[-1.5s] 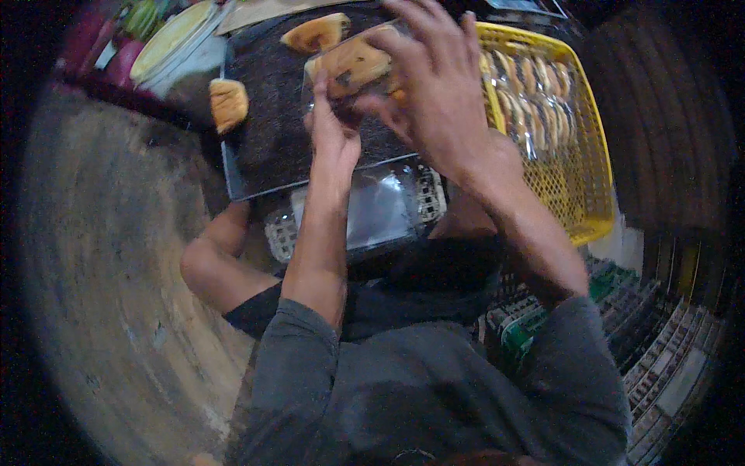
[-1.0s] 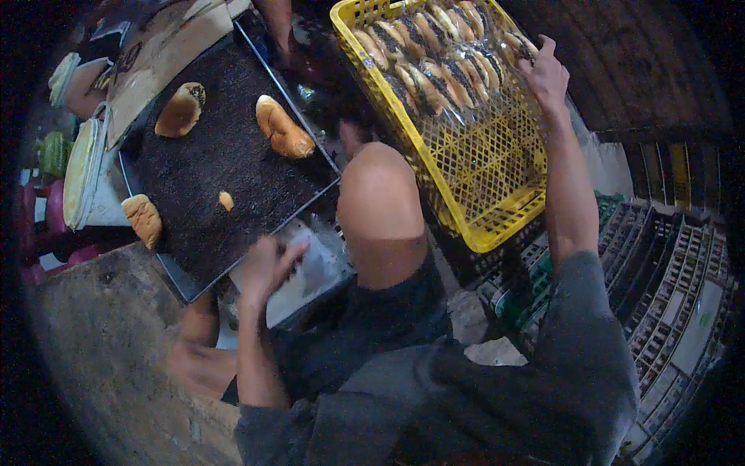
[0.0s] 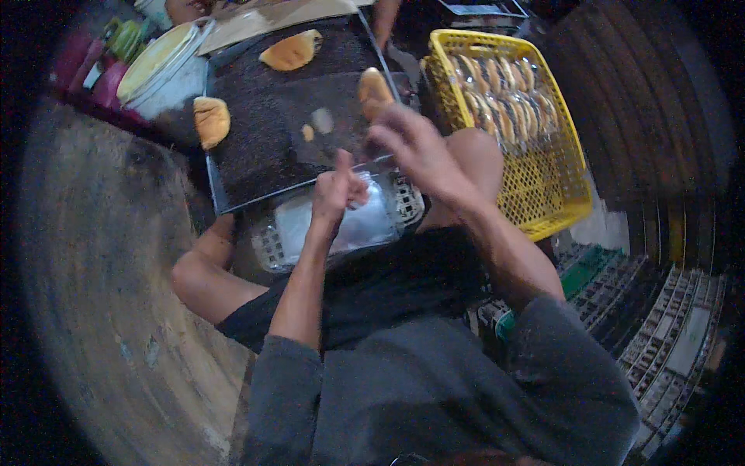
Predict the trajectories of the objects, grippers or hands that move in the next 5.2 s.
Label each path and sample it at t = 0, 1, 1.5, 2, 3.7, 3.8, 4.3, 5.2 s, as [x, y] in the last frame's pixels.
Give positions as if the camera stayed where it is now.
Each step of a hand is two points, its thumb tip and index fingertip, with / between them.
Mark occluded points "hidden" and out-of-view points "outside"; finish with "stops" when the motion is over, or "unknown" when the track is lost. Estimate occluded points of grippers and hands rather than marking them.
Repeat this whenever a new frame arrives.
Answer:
chocolate sprinkle bun: [291, 50] [275, 70] [323, 66] [304, 88] hidden hidden hidden hidden
chocolate sprinkle bun: [375, 93] [375, 93] [375, 93] [375, 93] [375, 93] [375, 93] [375, 93] [325, 61]
clear plastic bag: [329, 119] [228, 124] [238, 117] [281, 96] hidden hidden hidden hidden
clear plastic bag: hidden hidden hidden hidden [331, 126] [338, 124] [359, 134] [249, 115]
left hand: [360, 161]/[359, 179] [170, 136]/[185, 132] [181, 138]/[200, 134] [221, 124]/[245, 108] [326, 146]/[350, 175] [314, 141]/[351, 167] [311, 113]/[320, 121] [192, 142]/[213, 137]
right hand: [373, 136]/[377, 132] [285, 76]/[279, 57] [340, 44]/[352, 31] [334, 39]/[340, 45] [376, 121]/[381, 104] [383, 121]/[388, 106] [414, 126]/[409, 137] [350, 43]/[354, 24]

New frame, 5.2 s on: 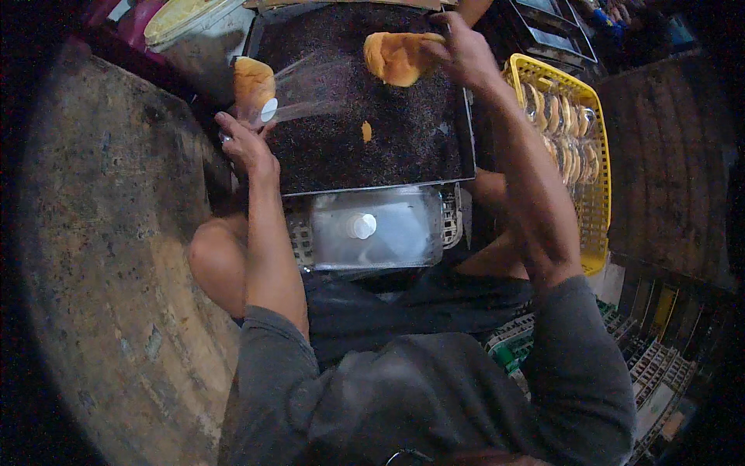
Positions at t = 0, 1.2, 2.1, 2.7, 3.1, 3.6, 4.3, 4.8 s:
chocolate sprinkle bun: [402, 57] [573, 194] hidden hidden hidden hidden hidden hidden
chocolate sprinkle bun: [367, 132] [367, 132] hidden hidden [355, 122] [360, 106] [409, 83] [331, 80]
clear plastic bag: [291, 93] [571, 193] hidden hidden hidden hidden hidden hidden
clear plastic bag: hidden hidden [415, 155] [264, 121] [280, 120] [250, 89] [290, 93] [332, 80]
left hand: [218, 115]/[242, 110] [415, 221]/[382, 231] [359, 130]/[372, 136] [196, 147]/[211, 149] [207, 141]/[225, 145] [204, 142]/[232, 138] [202, 110]/[233, 102] [301, 97]/[320, 89]
right hand: [431, 43]/[439, 22] [563, 198]/[581, 187] [474, 163]/[460, 170] [376, 126]/[403, 96] [360, 168]/[390, 125] [391, 122]/[399, 107] [445, 45]/[448, 29] [394, 106]/[423, 48]

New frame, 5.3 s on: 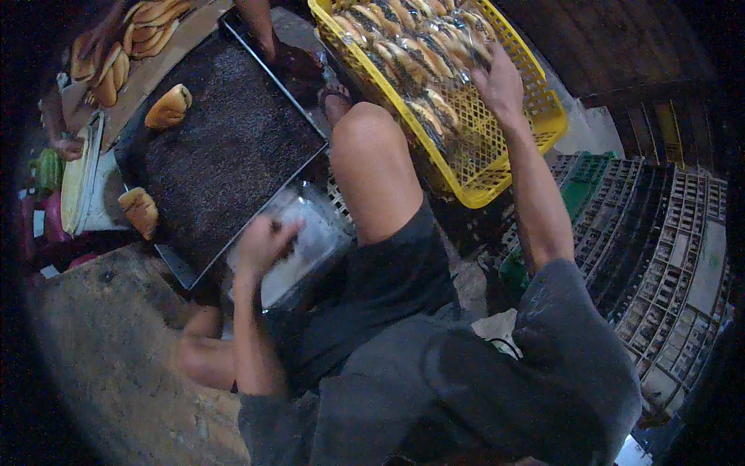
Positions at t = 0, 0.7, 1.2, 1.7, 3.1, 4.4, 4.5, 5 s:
chocolate sprinkle bun: [471, 49] hidden hidden hidden [459, 105] stops
chocolate sprinkle bun: [169, 107] [169, 107] [168, 107] [227, 106] [470, 51] hidden hidden hidden
chocolate sprinkle bun: hidden hidden hidden hidden [174, 93] [186, 93] [185, 94] [165, 127]
clear plastic bag: [471, 49] hidden hidden hidden [461, 108] stops
clear plastic bag: hidden [238, 139] [155, 188] [151, 214] [470, 51] hidden hidden hidden
clear plastic bag: hidden hidden hidden hidden hidden [119, 196] [114, 222] [123, 230]
left hand: [299, 219]/[286, 244] [231, 186]/[272, 180] [130, 245]/[143, 232] [134, 273]/[143, 241] [299, 211]/[285, 221] [114, 233]/[128, 218] [114, 249]/[128, 228] [123, 261]/[133, 237]
right hand: [464, 65]/[480, 43] [256, 159]/[255, 155] [173, 110]/[176, 83] [232, 105]/[240, 90] [470, 73]/[491, 36] [179, 91]/[180, 64] [177, 98]/[180, 76] [195, 121]/[177, 110]

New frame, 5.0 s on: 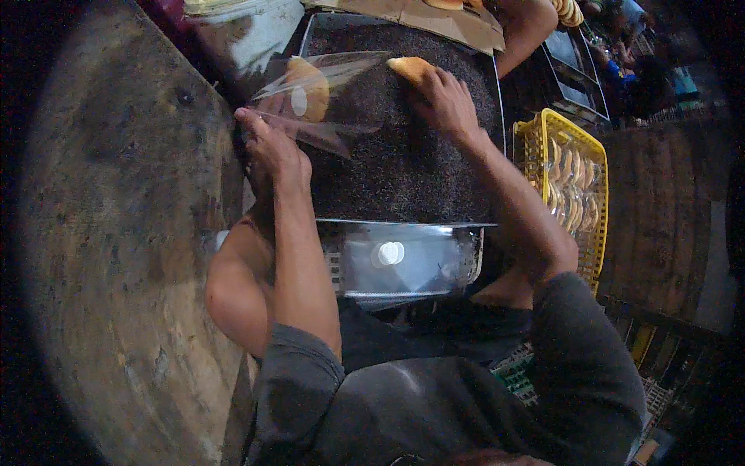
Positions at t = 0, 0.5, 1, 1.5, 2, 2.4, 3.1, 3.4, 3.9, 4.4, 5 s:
chocolate sprinkle bun: [413, 73] [509, 132] [490, 169] [504, 181] [464, 160] [567, 202] [575, 249] [604, 275] hidden hidden hidden
chocolate sprinkle bun: hidden hidden hidden hidden hidden hidden hidden hidden [438, 73] [406, 58] [412, 74]
clear plastic bag: [320, 99] [368, 109] [471, 172] [488, 184] [458, 174] [575, 214] [575, 249] [604, 275] hidden hidden hidden
clear plastic bag: hidden hidden hidden hidden hidden hidden hidden [470, 229] [487, 174] [266, 97] [299, 84]
left hand: [237, 111]/[263, 102] [266, 102]/[282, 105] [332, 146]/[358, 119] [342, 135]/[380, 118] [396, 147]/[405, 127] [467, 145]/[473, 135] [406, 275]/[377, 277] [472, 261]/[448, 267] [424, 139]/[429, 145] [228, 117]/[249, 110] [234, 117]/[270, 96]
right hand: [422, 96]/[420, 71] [541, 118]/[533, 95] [514, 150]/[505, 118] [535, 155]/[526, 119] [499, 185]/[530, 151] [525, 225]/[561, 187] [571, 255]/[584, 249] [527, 236]/[530, 209] [519, 205]/[511, 205] [401, 53]/[417, 38] [424, 100]/[423, 68]

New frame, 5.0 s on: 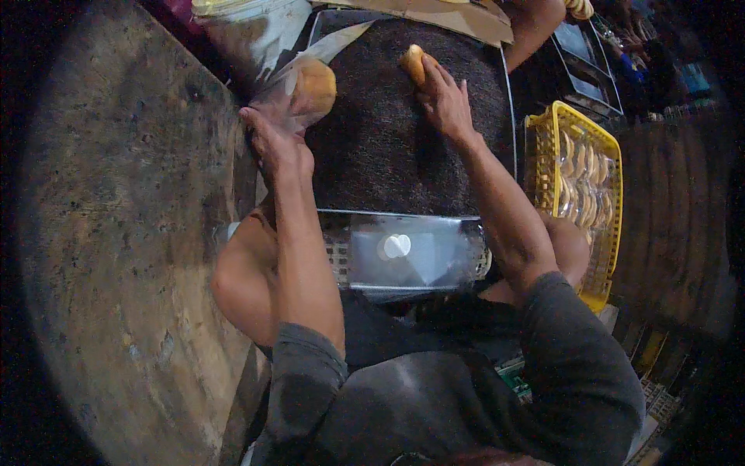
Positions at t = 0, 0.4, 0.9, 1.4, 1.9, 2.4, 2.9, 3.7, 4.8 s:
chocolate sprinkle bun: [416, 66] [495, 117] [506, 143] [442, 120] [421, 124] [481, 136] [496, 151] [614, 182] [626, 286]
clear plastic bag: [303, 79] [373, 98] [336, 93] [426, 151] [335, 103] [357, 108] [529, 186] [638, 214] [626, 286]
left hand: [240, 112]/[276, 92] [271, 99]/[293, 99] [246, 97]/[272, 93] [306, 96]/[324, 113] [253, 121]/[279, 110] [256, 118]/[281, 112] [380, 136]/[372, 110] [559, 124]/[544, 113] [490, 225]/[463, 225]
right hand: [429, 92]/[426, 59] [526, 105]/[528, 83] [542, 113]/[532, 106] [444, 140]/[456, 124] [448, 131]/[455, 104] [492, 149]/[503, 120] [504, 157]/[507, 116] [565, 163]/[587, 121] [544, 225]/[536, 195]

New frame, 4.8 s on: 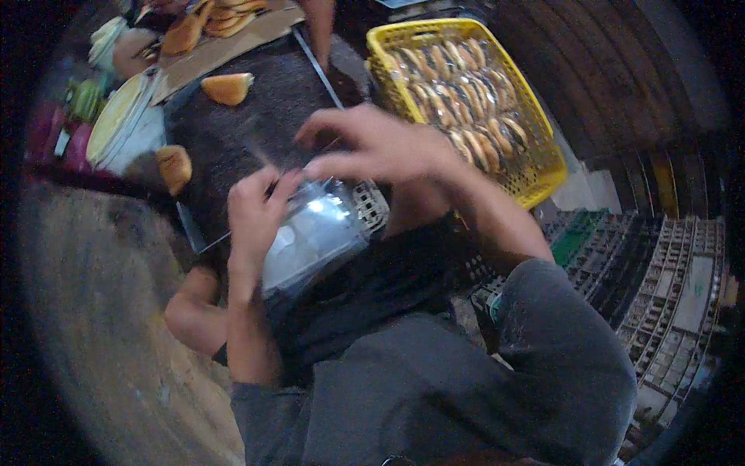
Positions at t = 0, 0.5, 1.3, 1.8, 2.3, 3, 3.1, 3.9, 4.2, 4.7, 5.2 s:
chocolate sprinkle bun: [228, 89] [228, 89] [224, 100] [287, 98] [231, 123] [542, 108] hidden hidden hidden hidden hidden
chocolate sprinkle bun: hidden hidden hidden hidden hidden [215, 90] [215, 90] [215, 90] [237, 78] [231, 91] [258, 110]
clear plastic bag: [277, 163] [239, 140] [166, 157] [200, 147] [230, 129] [542, 108] hidden hidden hidden hidden hidden
clear plastic bag: hidden hidden hidden hidden hidden hidden hidden [211, 131] [174, 138] [182, 156] [230, 124]
left hand: [296, 179]/[284, 194] [189, 153]/[202, 156] [136, 196]/[154, 181] [148, 177]/[164, 174] [195, 160]/[218, 143] [327, 236]/[304, 253] [328, 242]/[306, 261] [177, 150]/[189, 154] [142, 186]/[157, 179] [145, 187]/[154, 184] [178, 167]/[200, 146]
right hand: [322, 146]/[321, 125] [261, 111]/[272, 124] [240, 112]/[237, 90] [297, 68]/[296, 56] [245, 131]/[245, 110] [536, 121]/[554, 109] [527, 96]/[547, 87] [229, 99]/[244, 107] [216, 85]/[220, 72] [246, 101]/[243, 82] [270, 83]/[283, 65]

